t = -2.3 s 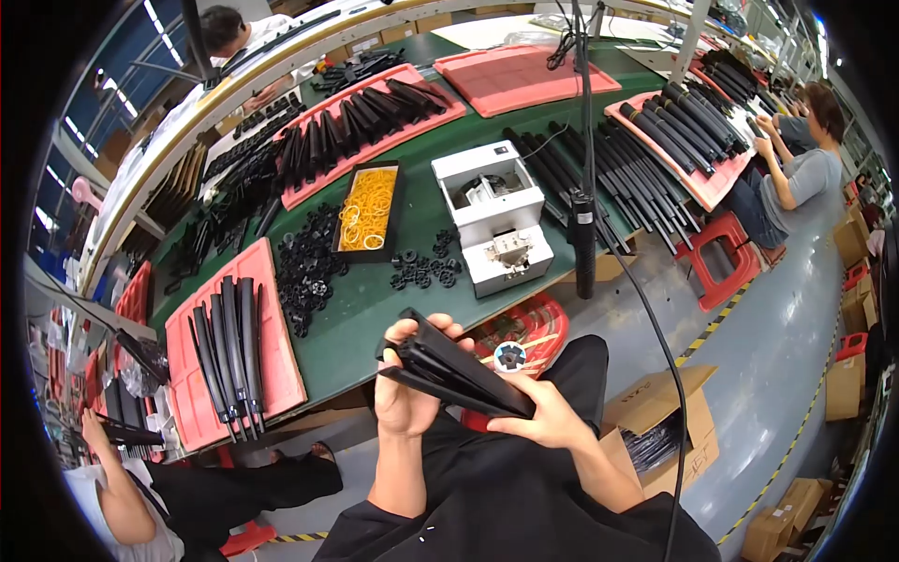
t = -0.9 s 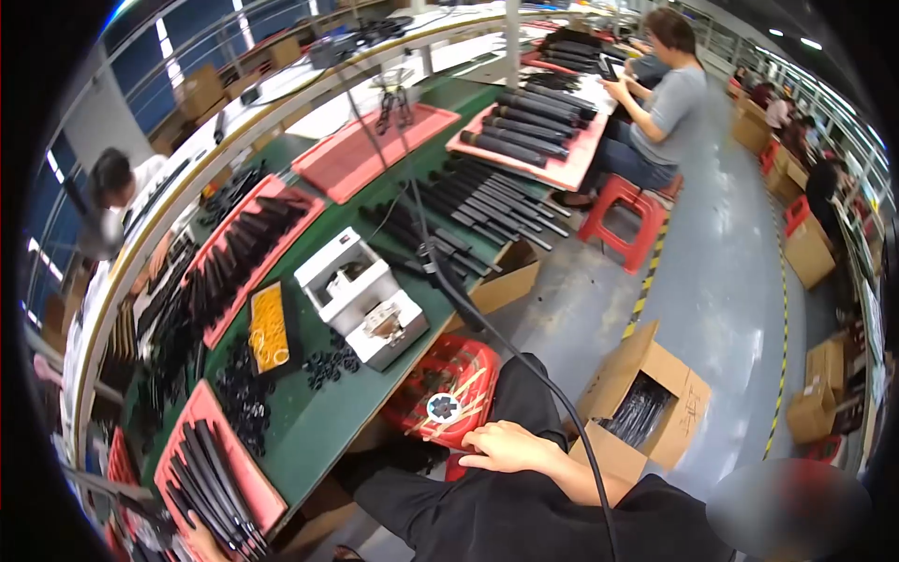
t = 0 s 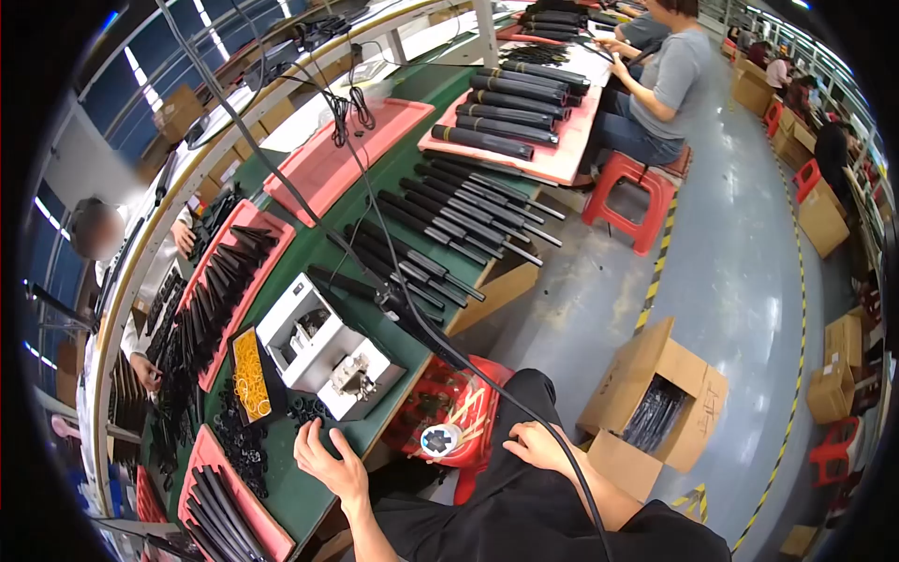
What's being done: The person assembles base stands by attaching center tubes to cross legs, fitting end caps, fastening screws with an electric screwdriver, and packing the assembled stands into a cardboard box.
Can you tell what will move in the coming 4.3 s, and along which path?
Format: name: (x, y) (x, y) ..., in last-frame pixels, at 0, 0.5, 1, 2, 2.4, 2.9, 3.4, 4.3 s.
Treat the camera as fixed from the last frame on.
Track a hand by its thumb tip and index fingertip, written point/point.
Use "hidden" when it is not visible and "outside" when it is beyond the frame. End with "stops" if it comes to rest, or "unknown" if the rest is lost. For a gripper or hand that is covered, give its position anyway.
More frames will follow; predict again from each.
black folding cross legs: (483, 142) (483, 142) (483, 130) (360, 498) (326, 504) (353, 491) (344, 541) (333, 514)
yellow rubber band: (448, 133) (448, 133) (456, 118) (309, 460) (243, 391) hidden hidden hidden
left hand: (332, 436)/(317, 425) (332, 442)/(327, 436) (331, 441)/(330, 436) (305, 452)/(298, 429) (234, 406)/(238, 407) (278, 451)/(283, 441) (401, 526)/(369, 506) (352, 510)/(334, 505)
right hand: (508, 446)/(519, 443) (538, 204)/(537, 194) (511, 151)/(524, 142) (389, 535)/(380, 512) (342, 530)/(336, 519) (372, 549)/(360, 514) (381, 554)/(350, 514) (500, 364)/(493, 342)

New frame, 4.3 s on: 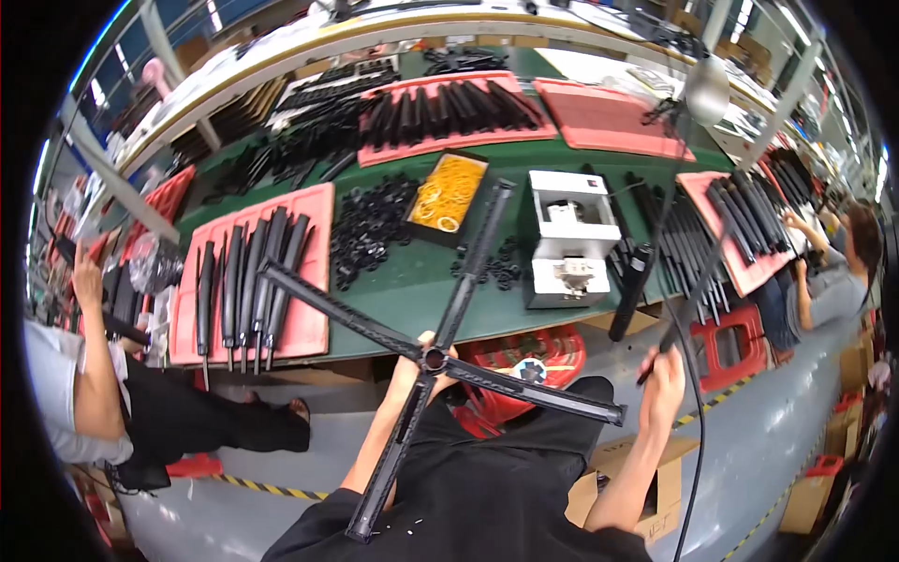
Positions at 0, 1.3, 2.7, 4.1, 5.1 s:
black folding cross legs: (434, 361) (444, 346) (490, 418) (505, 430) (503, 423)
black center tube: (685, 312) (403, 410) (608, 394) (566, 396) (563, 421)
left hand: (463, 371)/(449, 354) (474, 355)/(456, 340) (504, 445)/(519, 404) (523, 446)/(518, 433) (521, 442)/(510, 427)
right hand: (660, 358)/(665, 341) (479, 461)/(472, 428) (515, 428)/(512, 401) (561, 374)/(582, 358) (567, 430)/(605, 403)

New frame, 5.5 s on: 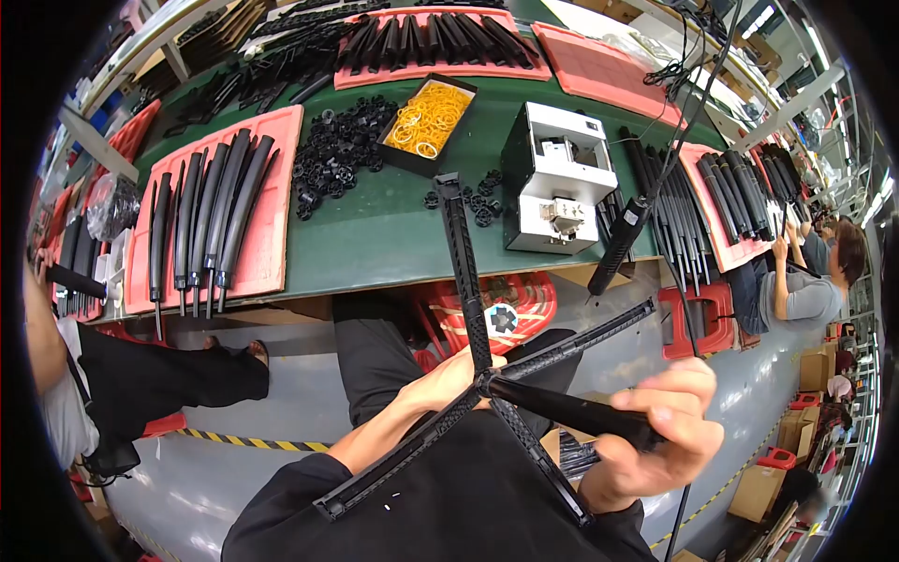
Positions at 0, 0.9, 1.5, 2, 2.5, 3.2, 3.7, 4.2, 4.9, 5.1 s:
black folding cross legs: (486, 382) (500, 387) (459, 364) (511, 405) (642, 421) (575, 324) (559, 334) (531, 330) (547, 328) (538, 324)
black center tube: (576, 412) (538, 404) (458, 367) (492, 405) (608, 398) (568, 321) (560, 336) (554, 332) (546, 327) (537, 324)
left hand: (493, 398)/(485, 380) (503, 403)/(503, 381) (482, 392)/(488, 305) (438, 422)/(428, 408) (571, 394)/(596, 349) (555, 325)/(563, 292) (552, 335)/(562, 313) (541, 337)/(545, 333) (537, 357)/(546, 284) (504, 349)/(530, 278)
right hand: (576, 431)/(646, 417) (534, 425)/(567, 390) (480, 400)/(524, 333) (539, 444)/(496, 373) (706, 480)/(711, 449) (525, 321)/(554, 293) (537, 301)/(572, 283) (513, 308)/(537, 313) (523, 362)/(596, 275) (524, 372)/(613, 282)

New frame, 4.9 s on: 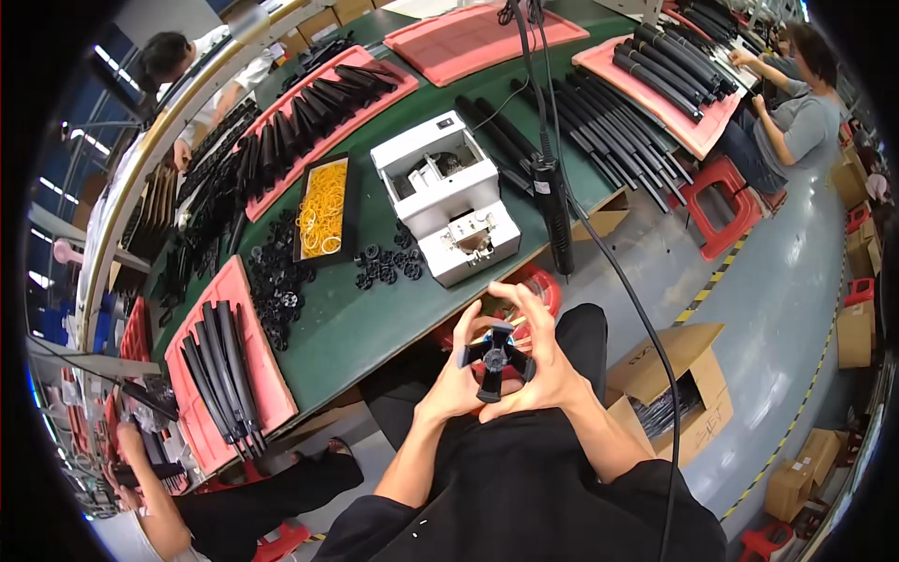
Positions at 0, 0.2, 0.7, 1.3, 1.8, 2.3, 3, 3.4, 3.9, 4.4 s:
black folding cross legs: (496, 361) (487, 360) (462, 366) (470, 365) (469, 368) (461, 377) (460, 368) (461, 367) (469, 363) (469, 364)
black center tube: (494, 360) (486, 360) (458, 365) (461, 366) hidden hidden hidden hidden hidden hidden
small black end cap: hidden hidden hidden (300, 323) (463, 370) (459, 377) (469, 363) (475, 361) (484, 358) (484, 359)
left hand: (515, 381)/(489, 308) (480, 388)/(465, 314) (368, 307)/(359, 287) (314, 336)/(303, 318) (484, 384)/(479, 359) (492, 383)/(489, 358) (486, 372)/(485, 344) (491, 380)/(462, 316) (494, 377)/(478, 320) (497, 379)/(468, 311)
right hand: (475, 412)/(502, 296) (490, 413)/(532, 287) (503, 393)/(531, 293) (512, 375)/(526, 304) (534, 392)/(553, 300) (490, 408)/(469, 383) (492, 375)/(472, 351) stops

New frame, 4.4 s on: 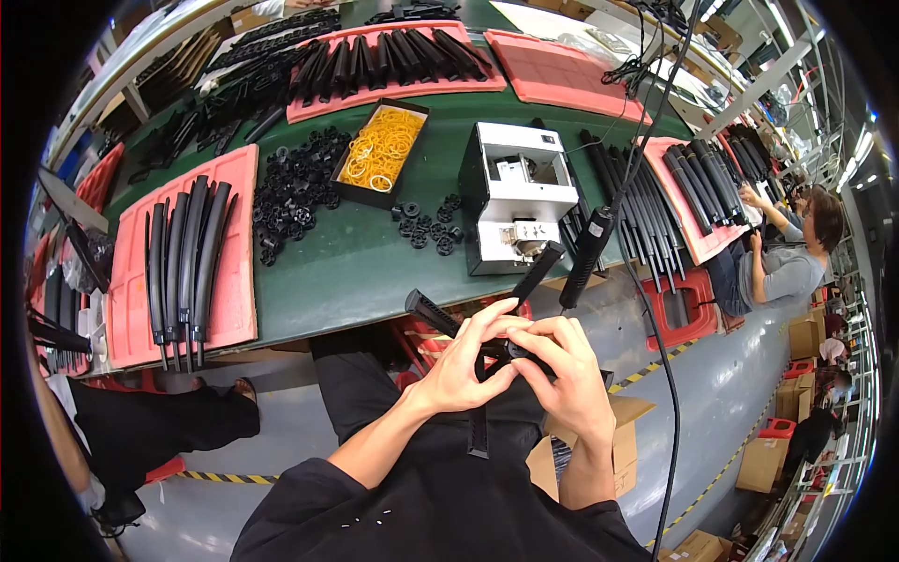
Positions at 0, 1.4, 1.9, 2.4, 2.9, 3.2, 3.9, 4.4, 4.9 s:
small black end cap: (515, 350) hidden (500, 373) (499, 364) (498, 360) (499, 361) (496, 352) (505, 352) (494, 351)
black corded electric screwdriver: (586, 257) (586, 237) (580, 300) (648, 214) (615, 201) (614, 197) (659, 235) (651, 363) (612, 361)
left hand: (513, 373)/(515, 302) (517, 370)/(520, 356) (510, 384)/(518, 365) (510, 377)/(518, 357) (511, 376)/(518, 356) (510, 376)/(519, 355) (507, 368)/(517, 346) (516, 369)/(527, 343) (513, 365)/(525, 335)
right hand: (520, 365)/(514, 335) (578, 258)/(606, 239) (569, 308)/(561, 274) (667, 216)/(644, 160) (630, 191)/(604, 167) (622, 186)/(601, 165) (664, 227)/(642, 193) (688, 418)/(645, 311) (606, 413)/(597, 308)

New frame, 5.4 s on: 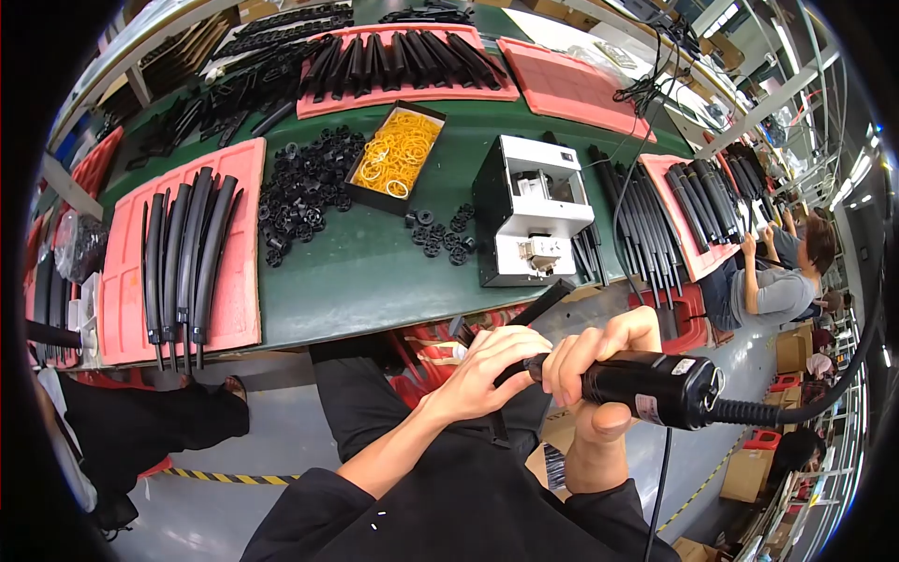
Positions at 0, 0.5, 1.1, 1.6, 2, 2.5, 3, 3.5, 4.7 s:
black folding cross legs: (506, 371) (511, 362) (516, 371) (516, 365) (518, 360) (509, 359) (505, 361) (522, 365) (454, 361)
small black end cap: (515, 365) (519, 367) (514, 379) (515, 367) (519, 360) (513, 360) (519, 360) (526, 361) (416, 310)
black corded electric screwdriver: (632, 384) (730, 338) (637, 236) (634, 240) (710, 346) (653, 347) (628, 368) (624, 295) (605, 279)
left hand: (533, 379)/(547, 350) (530, 386)/(539, 361) (528, 393)/(532, 370) (527, 383)/(532, 358) (531, 378)/(538, 349) (522, 380)/(529, 348) (525, 384)/(537, 352) (530, 381)/(546, 345) (179, 416)/(202, 275)
right hand: (613, 430)/(615, 342) (759, 372)/(732, 274) (623, 216)/(629, 203) (619, 222)/(626, 217) (747, 375)/(704, 299) (625, 375)/(625, 308) (576, 411)/(604, 326) (606, 288)/(618, 274) (473, 442)/(483, 394)

